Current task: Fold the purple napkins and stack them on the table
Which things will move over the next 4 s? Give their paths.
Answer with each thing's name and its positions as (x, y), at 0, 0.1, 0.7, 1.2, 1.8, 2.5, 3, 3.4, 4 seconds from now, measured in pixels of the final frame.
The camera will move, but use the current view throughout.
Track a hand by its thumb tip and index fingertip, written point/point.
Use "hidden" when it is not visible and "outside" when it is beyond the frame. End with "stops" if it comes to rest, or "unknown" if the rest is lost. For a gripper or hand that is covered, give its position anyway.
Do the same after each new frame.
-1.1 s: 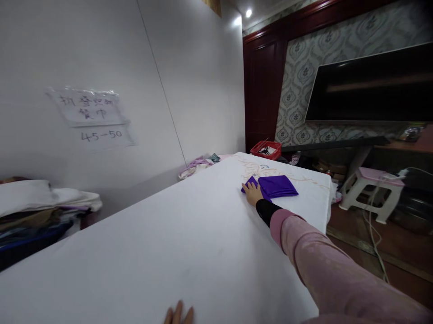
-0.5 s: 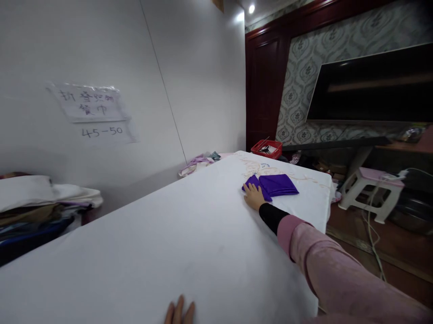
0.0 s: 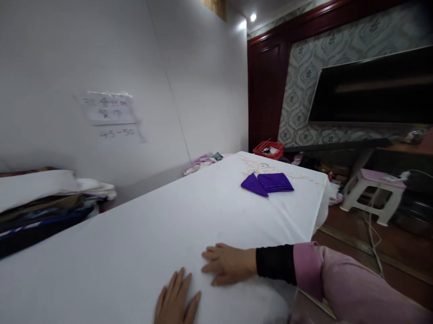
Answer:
purple napkin: hidden outside outside outside (130, 303) (161, 289) (162, 285) (178, 266) (181, 266)
right hand: (213, 286)/(205, 272) (207, 317)/(195, 305) outside/(172, 321) (191, 321)/(174, 319) (190, 258)/(183, 247) (180, 297)/(172, 266) (176, 323)/(165, 282) (198, 241)/(194, 242) (204, 234)/(203, 221)

